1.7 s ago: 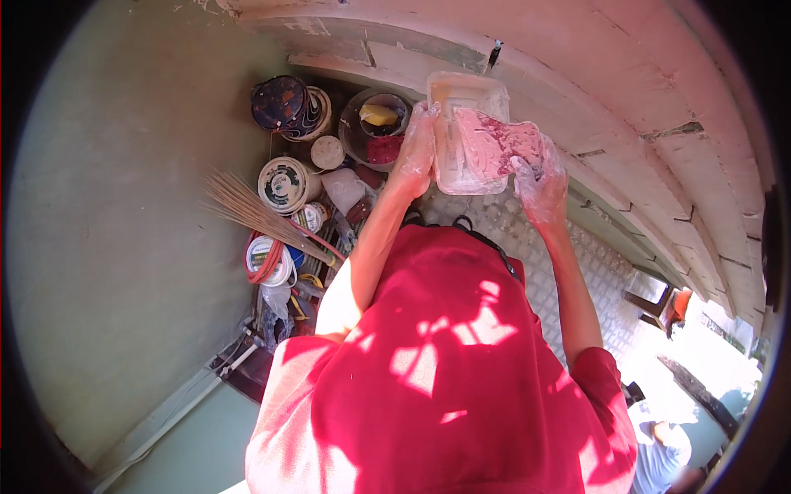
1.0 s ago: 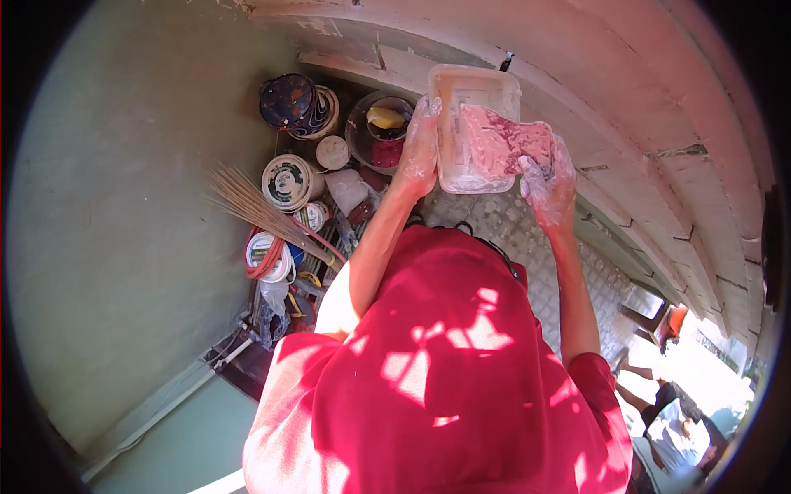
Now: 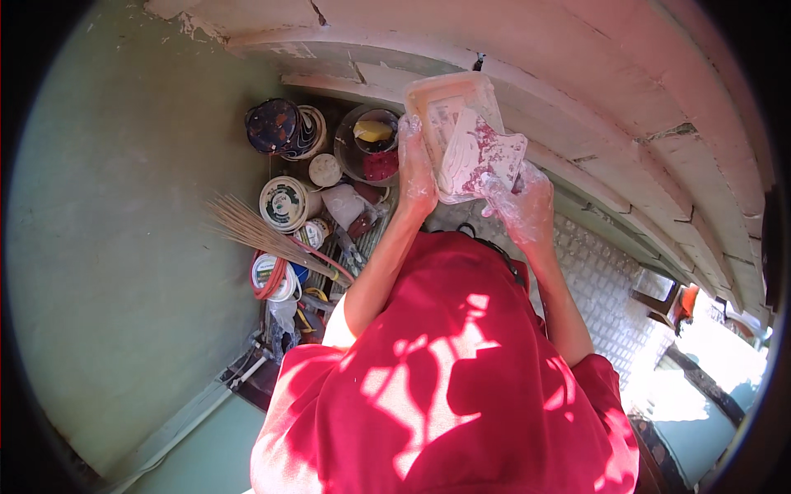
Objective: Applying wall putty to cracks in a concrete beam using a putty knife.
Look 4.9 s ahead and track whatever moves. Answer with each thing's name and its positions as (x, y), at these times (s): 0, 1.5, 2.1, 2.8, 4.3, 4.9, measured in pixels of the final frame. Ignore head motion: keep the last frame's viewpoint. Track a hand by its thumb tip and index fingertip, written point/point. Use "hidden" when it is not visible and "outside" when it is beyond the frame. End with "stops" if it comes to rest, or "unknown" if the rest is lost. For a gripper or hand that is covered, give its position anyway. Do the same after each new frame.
clear plastic putty tray: (455, 133) (437, 135) (395, 161) (368, 162) (378, 187) (364, 193)
wide red putty knife: (483, 156) (586, 119) (573, 84) (502, 32) (564, 112) (618, 90)
left hand: (407, 123)/(432, 109) (390, 127)/(414, 115) (351, 157)/(372, 144) (326, 161)/(346, 148) (334, 184)/(356, 168) (320, 195)/(341, 180)
right hand: (490, 177)/(494, 166) (573, 141)/(568, 137) (552, 96)/(552, 94) (466, 44)/(473, 42) (553, 133)/(551, 130) (589, 85)/(606, 82)

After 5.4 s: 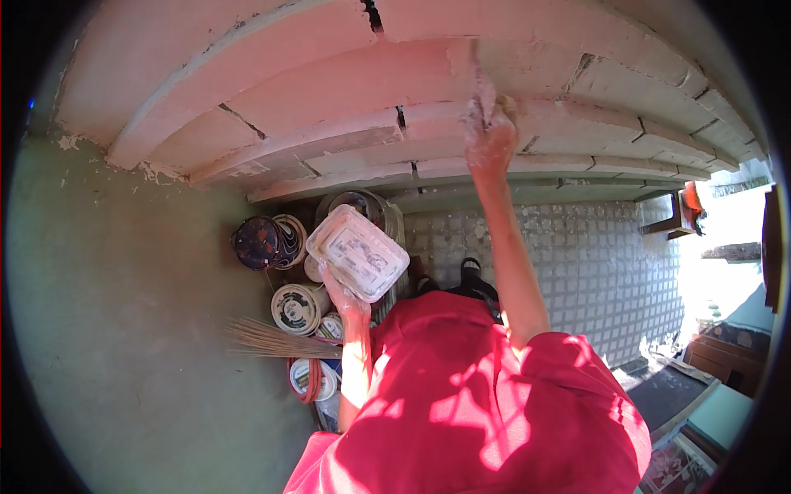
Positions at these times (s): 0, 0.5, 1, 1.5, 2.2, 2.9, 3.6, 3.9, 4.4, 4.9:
clear plastic putty tray: (358, 253) (339, 269) (337, 266) (335, 265) (345, 259) (348, 254) (329, 262) (327, 272) (315, 279) (311, 285)
wide red putty knife: (480, 86) (381, 95) (360, 108) (424, 112) (461, 77) (459, 84) (311, 115) (414, 93) (359, 103) (337, 113)
left hand: (319, 265)/(332, 245) (303, 284)/(316, 265) (299, 282)/(311, 262) (299, 281)/(310, 262) (308, 273)/(320, 254) (310, 266)/(323, 246) (294, 278)/(306, 258) (291, 291)/(303, 271) (283, 300)/(294, 278) (281, 307)/(292, 285)
right hand: (466, 107)/(469, 96) (387, 122)/(385, 98) (374, 127)/(373, 102) (435, 139)/(428, 119) (471, 123)/(463, 101) (455, 122)/(459, 107) (335, 124)/(330, 102) (395, 123)/(399, 102) (362, 136)/(361, 115) (339, 142)/(337, 115)

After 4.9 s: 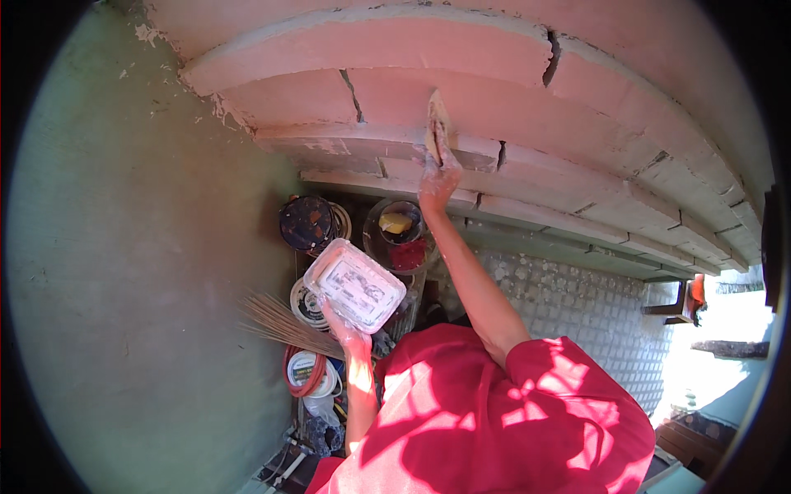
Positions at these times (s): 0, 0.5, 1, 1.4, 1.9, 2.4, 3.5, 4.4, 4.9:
wide red putty knife: (438, 127) (469, 108) (463, 114) (479, 143) (423, 100) (447, 102) (449, 102) (423, 98) (467, 109)
right hand: (430, 155)/(437, 129) (472, 141)/(471, 107) (476, 142)/(463, 112) (490, 168)/(487, 139) (422, 136)/(429, 112) (431, 129)/(440, 96) (440, 127)/(438, 101) (432, 143)/(430, 138) (478, 150)/(468, 129)

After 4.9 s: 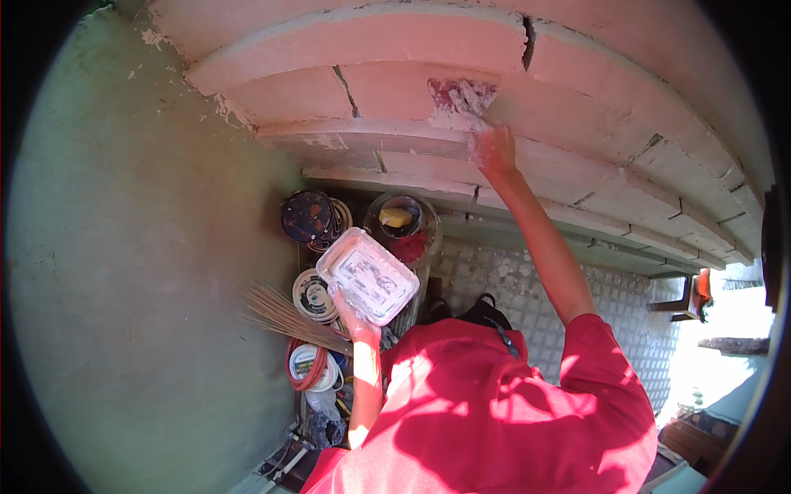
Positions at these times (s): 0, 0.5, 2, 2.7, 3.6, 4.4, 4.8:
clear plastic putty tray: (369, 277) (379, 273) (375, 269) (364, 274) (356, 286) (349, 285) (346, 284)
wide red putty knife: (461, 101) (476, 106) (515, 113) (421, 95) (485, 124) (384, 88) (393, 121)
right hand: (473, 141)/(462, 121) (488, 146)/(483, 132) (502, 136)/(505, 114) (423, 125)/(419, 91) (463, 139)/(466, 119) (400, 124)/(397, 118) (398, 145)/(390, 134)

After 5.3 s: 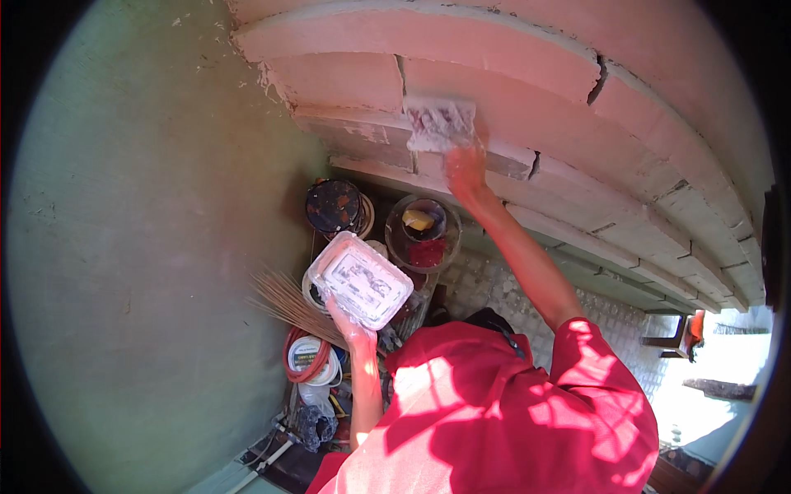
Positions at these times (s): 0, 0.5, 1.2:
clear plastic putty tray: (361, 280) (370, 276) (375, 273)
wide red putty knife: (440, 125) (441, 119) (470, 117)
left hand: (324, 291)/(339, 271) (332, 285)/(346, 267) (338, 282)/(353, 264)
right hand: (446, 151)/(443, 147) (448, 145)/(435, 125) (468, 144)/(463, 129)

